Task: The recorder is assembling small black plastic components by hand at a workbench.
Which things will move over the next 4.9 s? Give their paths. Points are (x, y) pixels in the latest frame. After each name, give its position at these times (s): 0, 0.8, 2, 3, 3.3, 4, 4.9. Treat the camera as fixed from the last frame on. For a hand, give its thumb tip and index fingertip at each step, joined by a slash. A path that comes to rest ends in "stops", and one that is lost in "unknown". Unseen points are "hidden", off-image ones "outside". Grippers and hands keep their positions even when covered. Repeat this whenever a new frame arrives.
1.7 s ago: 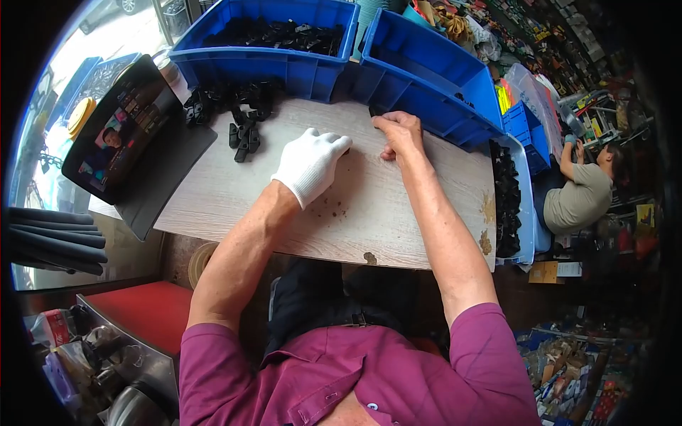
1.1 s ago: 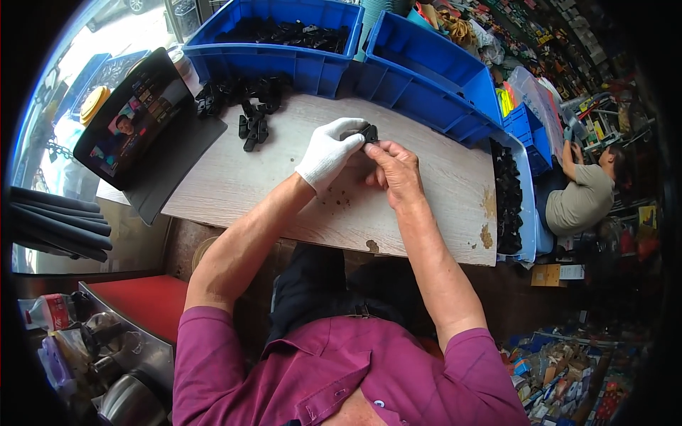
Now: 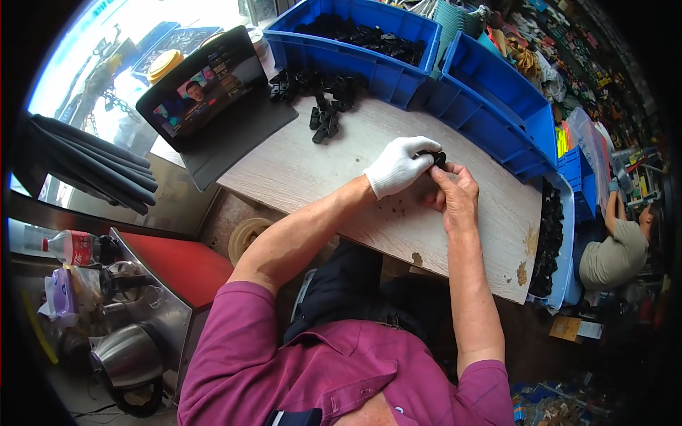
black plastic housing: (439, 161) (443, 178) (446, 186) (463, 194) (528, 232) (547, 262) hidden
left hand: (431, 159)/(437, 148) (427, 179)/(442, 169) (432, 187)/(443, 182) (422, 168)/(428, 161) (420, 172)/(428, 167) (414, 165)/(422, 159) (475, 116)/(471, 101)
right hand: (434, 165)/(439, 164) (435, 181)/(439, 174) (434, 188)/(438, 181) (466, 198)/(468, 198) (532, 236)/(530, 237) (548, 263)/(547, 263) (525, 237)/(523, 237)

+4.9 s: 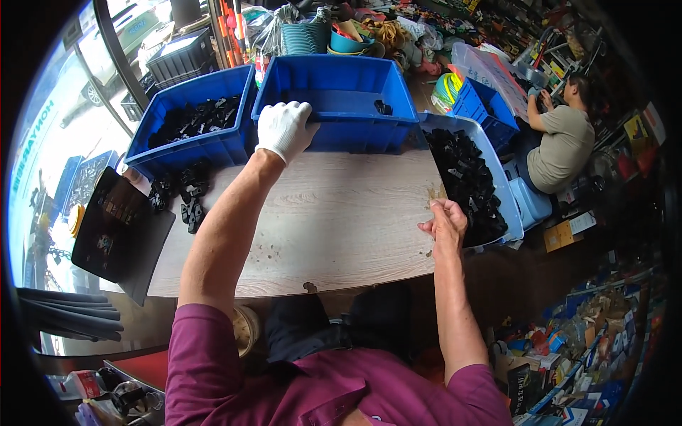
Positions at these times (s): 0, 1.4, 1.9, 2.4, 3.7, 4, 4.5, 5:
pile of black plastic housings: hidden (356, 135) (366, 126) (375, 128) (378, 126) (378, 128) (379, 137) (378, 139)
left hand: (315, 126)/(304, 116) (322, 131)/(303, 119) (342, 132)/(325, 125) (365, 142)/(355, 128) (381, 142)/(356, 120) (377, 140)/(358, 120) (368, 145)/(358, 133) (367, 152)/(362, 132)
right hand: (433, 200)/(433, 201) (411, 130)/(413, 129) (408, 127)/(410, 127) (408, 131)/(410, 129) (405, 132)/(404, 134) stops

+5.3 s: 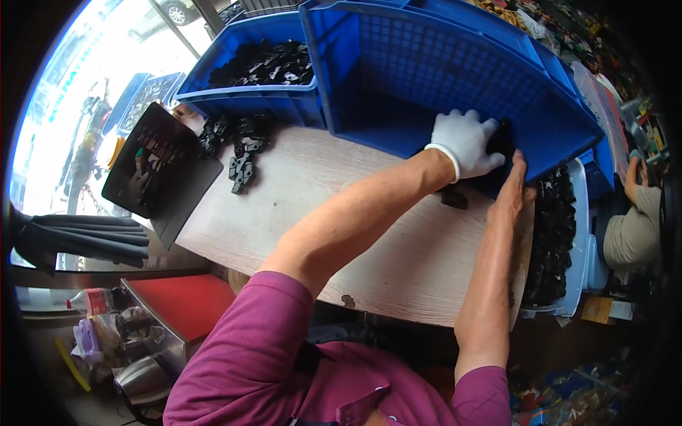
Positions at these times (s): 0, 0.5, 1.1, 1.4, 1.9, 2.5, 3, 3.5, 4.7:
blue plastic crate: (442, 85) (441, 88) (440, 88) (441, 91) (439, 88) (440, 89) (439, 88) (438, 92) (463, 77)
pile of black plastic housings: (497, 154) (483, 172) (464, 191) (463, 194) (448, 197) (447, 197) (440, 201) (436, 204) (419, 203)
left hand: (498, 159)/(489, 125) (475, 170)/(472, 152) (498, 162)/(500, 132) (485, 167)/(484, 152) (491, 147)/(492, 118) (488, 162)/(492, 153) (442, 179)/(443, 167) (399, 198)/(406, 175) (386, 171)/(380, 148)
right hand: (519, 150)/(523, 150) (512, 146)/(513, 147) (513, 147)/(512, 144) (513, 147)/(512, 145) (514, 148)/(513, 145) (514, 146)/(511, 146) (514, 145)/(510, 145) (513, 144)/(515, 146) (538, 127)/(539, 138)

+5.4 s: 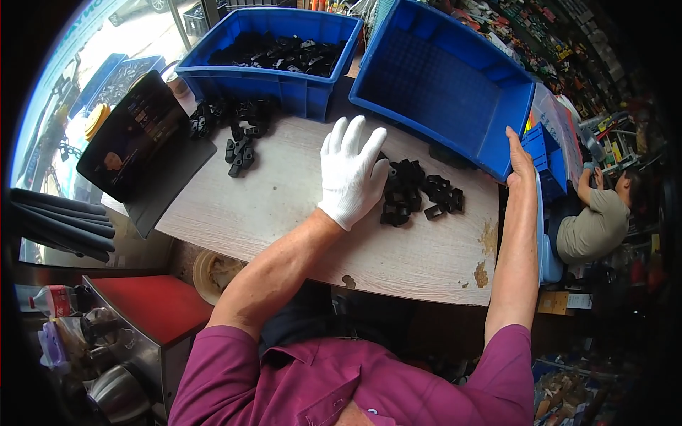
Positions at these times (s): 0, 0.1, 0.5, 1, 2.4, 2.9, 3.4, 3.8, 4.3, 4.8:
blue plastic crate: (442, 85) (442, 87) (431, 93) (435, 103) (430, 103) (429, 113) stops
black plastic housing: (434, 212) (434, 212) (434, 212) (434, 212) (434, 212) (434, 212) (409, 216) (403, 220) (406, 215) (399, 217)
black plastic insert: hidden hidden hidden hidden hidden hidden (236, 170) (236, 170) (233, 153) (265, 165)
left hand: (380, 163)/(383, 130) (380, 162)/(382, 129) (378, 160)/(383, 125) (383, 159)/(386, 126) (377, 141)/(369, 127) (369, 155)/(367, 143) (345, 233)/(345, 219) (365, 236)/(367, 220) (240, 154)/(234, 147) (261, 171)/(258, 163)
right hand: (505, 125)/(504, 138) (504, 126)/(503, 140) (500, 126)/(500, 136) (496, 127)/(500, 136) (511, 125)/(507, 136) (464, 196)/(467, 192) (395, 222)/(400, 213) (396, 227)/(403, 217) stops

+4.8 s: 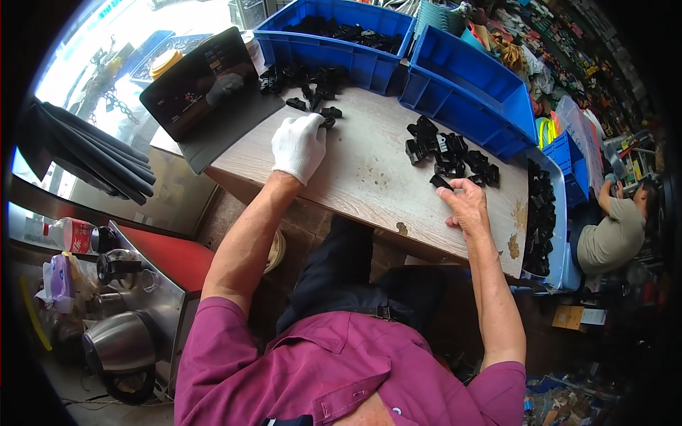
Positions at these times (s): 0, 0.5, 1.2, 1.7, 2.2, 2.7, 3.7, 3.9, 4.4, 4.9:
black plastic housing: (441, 183) (435, 185) (442, 192) (493, 190) hidden hidden hidden hidden hidden hidden
black plastic insert: (326, 124) (427, 182) hidden hidden hidden hidden hidden hidden hidden hidden
black plastic insert: (332, 112) (332, 112) (332, 112) (349, 123) (365, 133) (368, 134) (360, 136) (375, 144) (413, 165) (431, 184)
black plastic housing: hidden (475, 178) (475, 178) (475, 178) (475, 178) (476, 179) (436, 186) (430, 185) (425, 183) (435, 187)
left hand: (322, 129)/(320, 121) (416, 177)/(428, 170) (418, 198)/(434, 186) (336, 116)/(339, 106) (361, 130)/(367, 120) (363, 143)/(370, 128) (428, 186)/(426, 179) (399, 152)/(402, 136) (410, 172)/(414, 158) (423, 189)/(438, 180)
right hand: (438, 190)/(445, 187) (432, 196)/(435, 185) (434, 198)/(433, 187) (494, 195)/(495, 196) (486, 193)/(493, 178) (468, 184)/(478, 178) (440, 183)/(441, 185) (431, 194)/(436, 181) (430, 195)/(433, 186) (433, 198)/(436, 190)

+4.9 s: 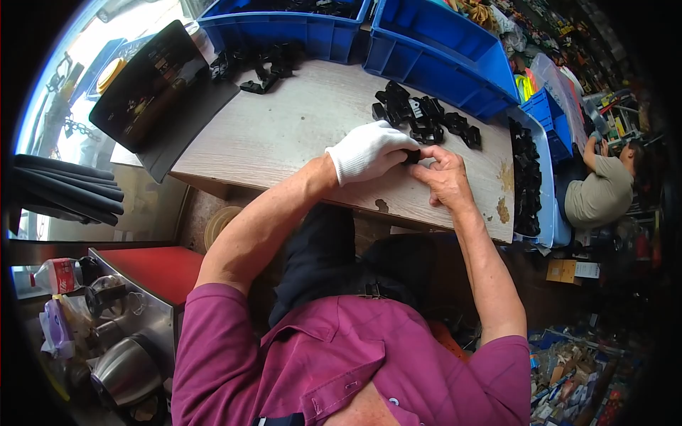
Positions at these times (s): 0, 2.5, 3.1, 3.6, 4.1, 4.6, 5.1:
black plastic insert: (252, 87) (282, 87) (296, 97) (307, 102) (319, 107) (333, 116) (427, 163)
black plastic housing: hidden (469, 135) (469, 136) (470, 135) (469, 131) (475, 143) (433, 167)
left hand: (400, 160)/(416, 149) (274, 80)/(268, 88) (285, 99)/(298, 89) (300, 108)/(303, 98) (312, 115)/(318, 103) (327, 125)/(334, 108) (417, 164)/(432, 158)
right hand: (412, 169)/(414, 159) (533, 171)/(532, 175) (470, 136)/(475, 142) (472, 136)/(474, 141) (468, 133)/(475, 136) (474, 149)/(476, 151) (434, 177)/(433, 166)

